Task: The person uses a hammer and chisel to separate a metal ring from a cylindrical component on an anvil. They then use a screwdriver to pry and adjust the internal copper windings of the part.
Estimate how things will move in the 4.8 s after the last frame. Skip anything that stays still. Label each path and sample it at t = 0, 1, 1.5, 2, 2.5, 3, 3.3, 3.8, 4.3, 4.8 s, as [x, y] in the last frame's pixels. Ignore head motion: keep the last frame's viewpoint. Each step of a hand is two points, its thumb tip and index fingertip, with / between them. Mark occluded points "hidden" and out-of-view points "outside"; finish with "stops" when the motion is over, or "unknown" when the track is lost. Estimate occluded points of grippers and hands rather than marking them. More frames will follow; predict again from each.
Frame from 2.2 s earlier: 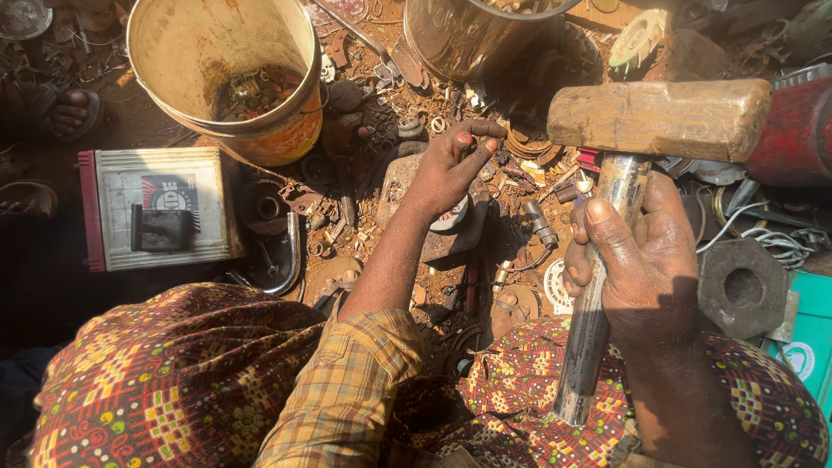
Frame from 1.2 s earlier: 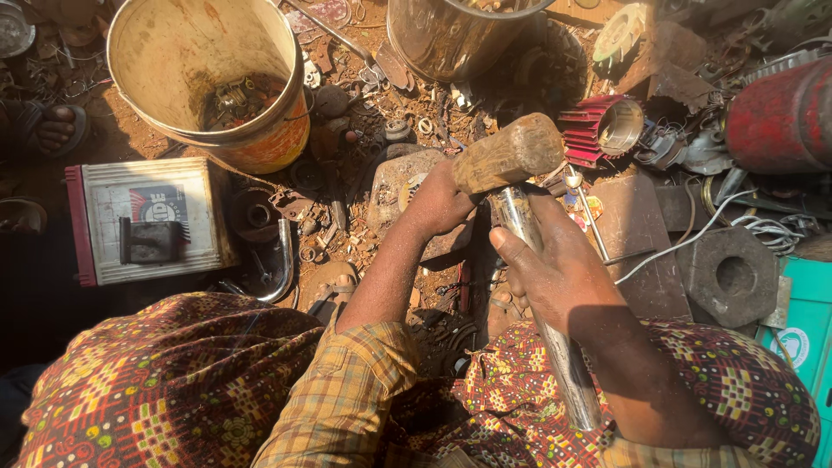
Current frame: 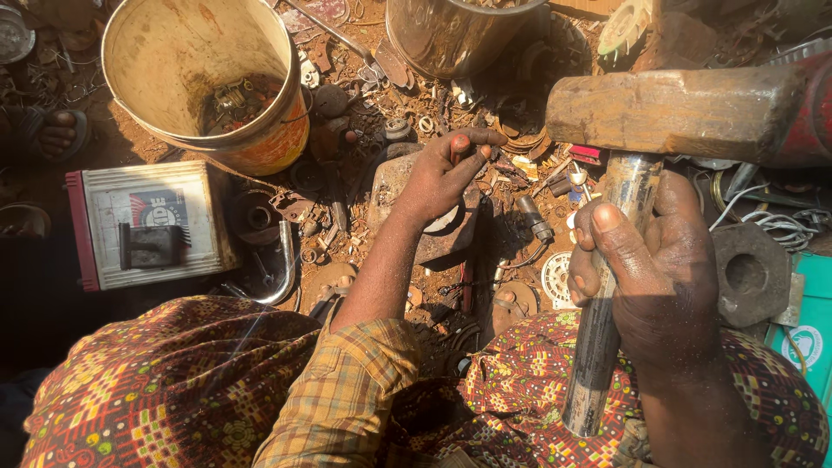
steel-handled hammer: [627, 202] [598, 208] [530, 214] [589, 234] [599, 270] [641, 305] [627, 304] [484, 276] [445, 293] [457, 288]
thin dark metal chisel: [477, 138] [489, 153] [494, 157] [500, 160] [528, 193] [587, 146] [528, 186] [360, 201] [380, 176] hidden
red-handled screwdriver: [467, 286] [467, 286] [467, 286] [467, 286] [467, 286] [467, 286] [467, 286] [511, 273] [568, 257] [643, 235]
left hand: [489, 150]/[499, 141] [496, 169]/[508, 160] [497, 178]/[500, 165] [493, 163]/[503, 150] [517, 188]/[529, 175] [606, 172]/[608, 156] [562, 189]/[555, 190] [283, 150]/[306, 161] [384, 168]/[383, 190] [541, 253]/[509, 194]
right hand: [602, 208]/[606, 181] [567, 222]/[572, 195] [501, 220]/[513, 196] [581, 215]/[570, 190] [610, 240]/[592, 243] [657, 280]/[641, 276] [624, 281]/[613, 278] [472, 267]/[485, 257] [447, 270]/[457, 243] [655, 217]/[640, 221]

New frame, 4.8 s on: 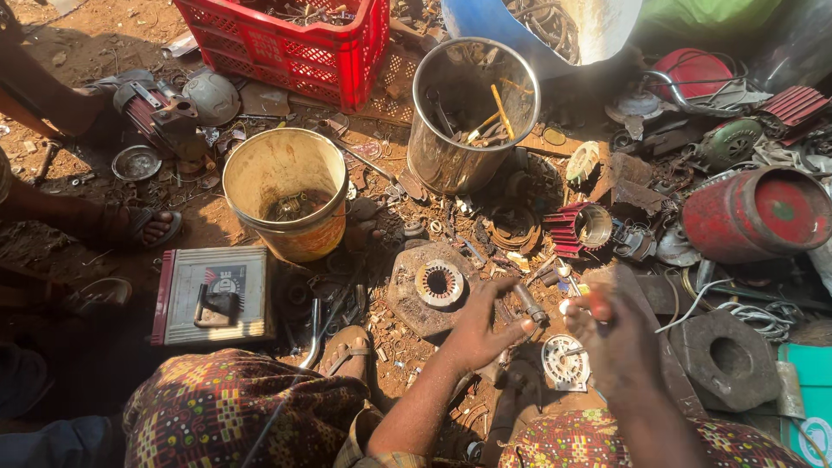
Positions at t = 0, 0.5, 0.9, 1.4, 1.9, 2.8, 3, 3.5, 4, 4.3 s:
motor stator with copper windings: [439, 282] [454, 269] [453, 269] [440, 264] [496, 303] [475, 296] [470, 296] [476, 312] [494, 327] [486, 326]
red-handled screwdriver: [593, 304] [634, 274] [621, 269] [618, 261] [566, 267] [572, 340] [551, 356] [535, 345] [531, 358] [519, 361]
left hand: [522, 320]/[497, 279] [477, 289]/[434, 247] [470, 286]/[430, 254] [425, 255]/[442, 249] [483, 288]/[492, 268] [444, 281]/[464, 280] [437, 272]/[460, 275] [444, 273]/[469, 277] [468, 278]/[497, 284] [446, 291]/[487, 268]
right hand: [604, 293]/[595, 297] [631, 301]/[627, 288] [611, 301]/[606, 289] [603, 299]/[595, 279] [513, 324]/[530, 270] [580, 371]/[575, 332] [576, 382]/[563, 365] [559, 364]/[545, 364] [548, 365]/[532, 379] [542, 372]/[525, 384]

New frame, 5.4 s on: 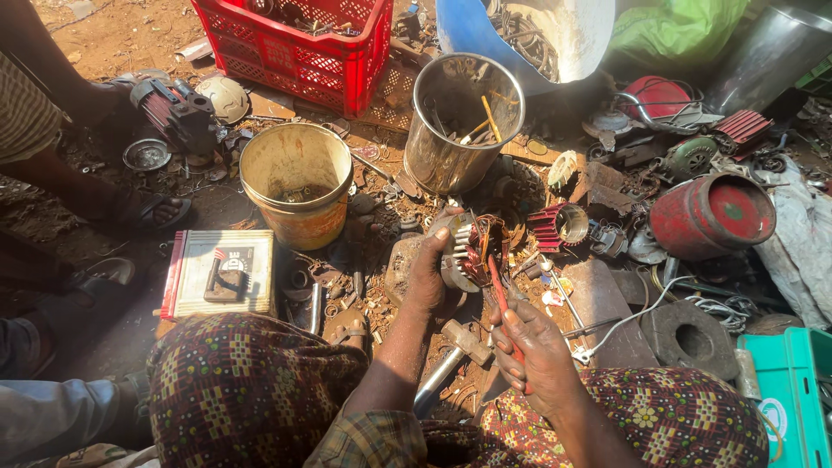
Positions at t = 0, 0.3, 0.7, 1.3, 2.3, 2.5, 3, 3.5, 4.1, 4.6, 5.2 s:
motor stator with copper windings: [469, 252] [476, 247] [495, 241] [457, 235] [426, 235] [433, 232] [439, 233] [447, 232] [446, 235] [455, 233] [453, 242]
red-handled screwdriver: [502, 299] [501, 299] [512, 292] [511, 278] [497, 294] [501, 288] [521, 292] [515, 288] [459, 269] [493, 293] [483, 281]
left hand: [442, 233]/[460, 210] [450, 229]/[466, 204] [477, 218]/[489, 193] [447, 234]/[441, 200] [440, 236]/[414, 214] [445, 237]/[420, 209] [451, 238]/[425, 205] [460, 240]/[432, 204] [421, 230]/[426, 208] [466, 244]/[452, 213] [456, 243]/[455, 227]
right hand: [509, 316]/[495, 323] [507, 320]/[494, 323] [505, 314]/[492, 319] [518, 298]/[508, 298] [531, 331]/[514, 305] [534, 319]/[514, 297] [548, 311]/[524, 294] [533, 300]/[513, 287] [444, 311]/[444, 298] [490, 316]/[481, 303] [473, 309]/[474, 302]

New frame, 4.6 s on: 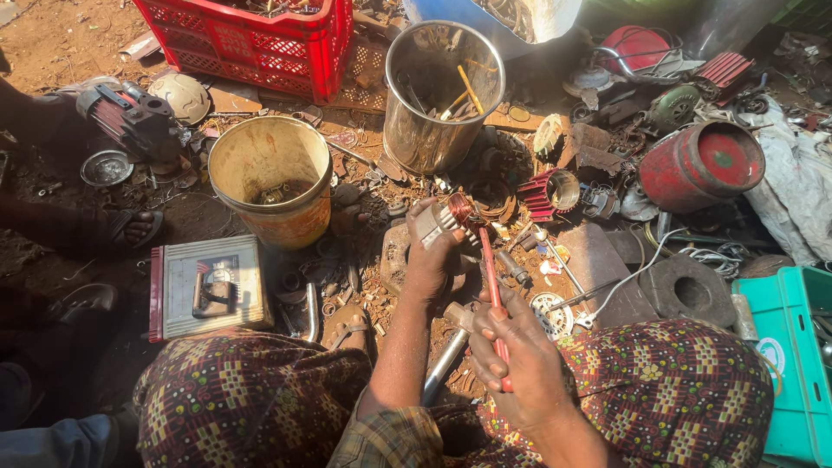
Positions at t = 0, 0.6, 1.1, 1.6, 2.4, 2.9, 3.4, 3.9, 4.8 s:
motor stator with copper windings: [445, 224] [444, 233] [446, 233] [445, 230] [451, 234] [467, 237] [460, 235] [445, 237] [416, 232]
red-handled screwdriver: [493, 286] [480, 271] [480, 265] [489, 286] [491, 304] [488, 276] [482, 272] [471, 289] [448, 274]
left hand: [457, 234]/[439, 201] [447, 234]/[443, 215] [444, 222]/[442, 214] [455, 239]/[432, 203] [453, 254]/[432, 201] [448, 237]/[442, 204] [447, 234]/[437, 200] [415, 222]/[420, 204] [386, 226]/[390, 212]
right hand: [493, 311]/[481, 297] [473, 303]/[473, 294] [474, 300]/[477, 285] [489, 303]/[474, 306] [496, 304]/[477, 304] [479, 287]/[472, 289] [485, 283]/[477, 285] [483, 285]/[462, 298] [489, 259]/[470, 260]

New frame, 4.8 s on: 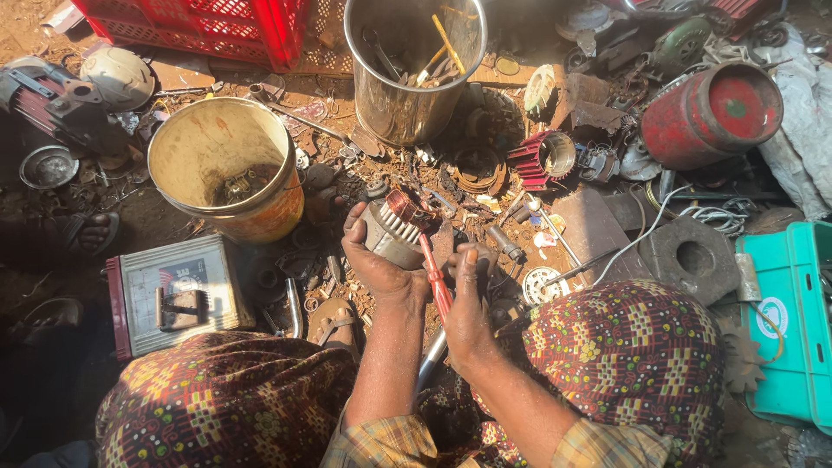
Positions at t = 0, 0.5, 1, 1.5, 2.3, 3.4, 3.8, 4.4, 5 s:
motor stator with copper windings: [397, 229] [422, 213] [429, 230] [394, 241] [453, 240] [440, 258] [425, 250] [415, 245] [419, 246]
red-handled screwdriver: [435, 276] [443, 258] [473, 276] [501, 249] hidden [462, 215] stops
left hand: [359, 225]/[365, 206] [382, 200]/[389, 176] [437, 235]/[405, 203] [371, 230]/[362, 214] [423, 219]/[427, 219] [415, 215]/[429, 215] [427, 248]/[418, 221] [412, 221]/[404, 225] [419, 220]/[409, 227]
right hand: [482, 257]/[460, 254] [440, 262]/[435, 261] [465, 269]/[454, 275] [512, 280]/[512, 281] [472, 250]/[476, 219] [461, 245]/[456, 249] [443, 243]/[434, 251] [425, 247]/[418, 250] [429, 248]/[422, 251]

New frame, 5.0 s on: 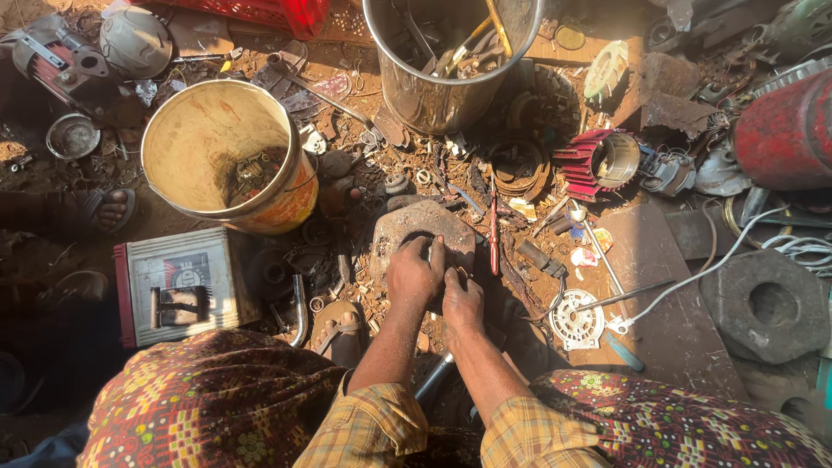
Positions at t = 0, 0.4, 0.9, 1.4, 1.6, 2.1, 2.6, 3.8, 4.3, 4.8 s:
motor stator with copper windings: [438, 266] [439, 266] [438, 265] [417, 284] [414, 284] [411, 293] [416, 298] [415, 242] [424, 256] [427, 254]
left hand: [440, 241]/[428, 244] [446, 241]/[430, 242] [447, 259]/[431, 252] [425, 265]/[398, 263] [420, 256]/[397, 266] [418, 256]/[401, 267] [421, 261]/[407, 269] [443, 266]/[391, 217] [441, 283]/[410, 226] [438, 278]/[393, 235]
right hand: [450, 269]/[443, 269] [451, 269]/[446, 273] [475, 265]/[477, 268] [413, 311]/[440, 266] [410, 314]/[432, 266] [408, 318]/[427, 277] [409, 321]/[429, 284] [490, 271]/[490, 258] [486, 269]/[491, 262] [499, 278]/[507, 268]

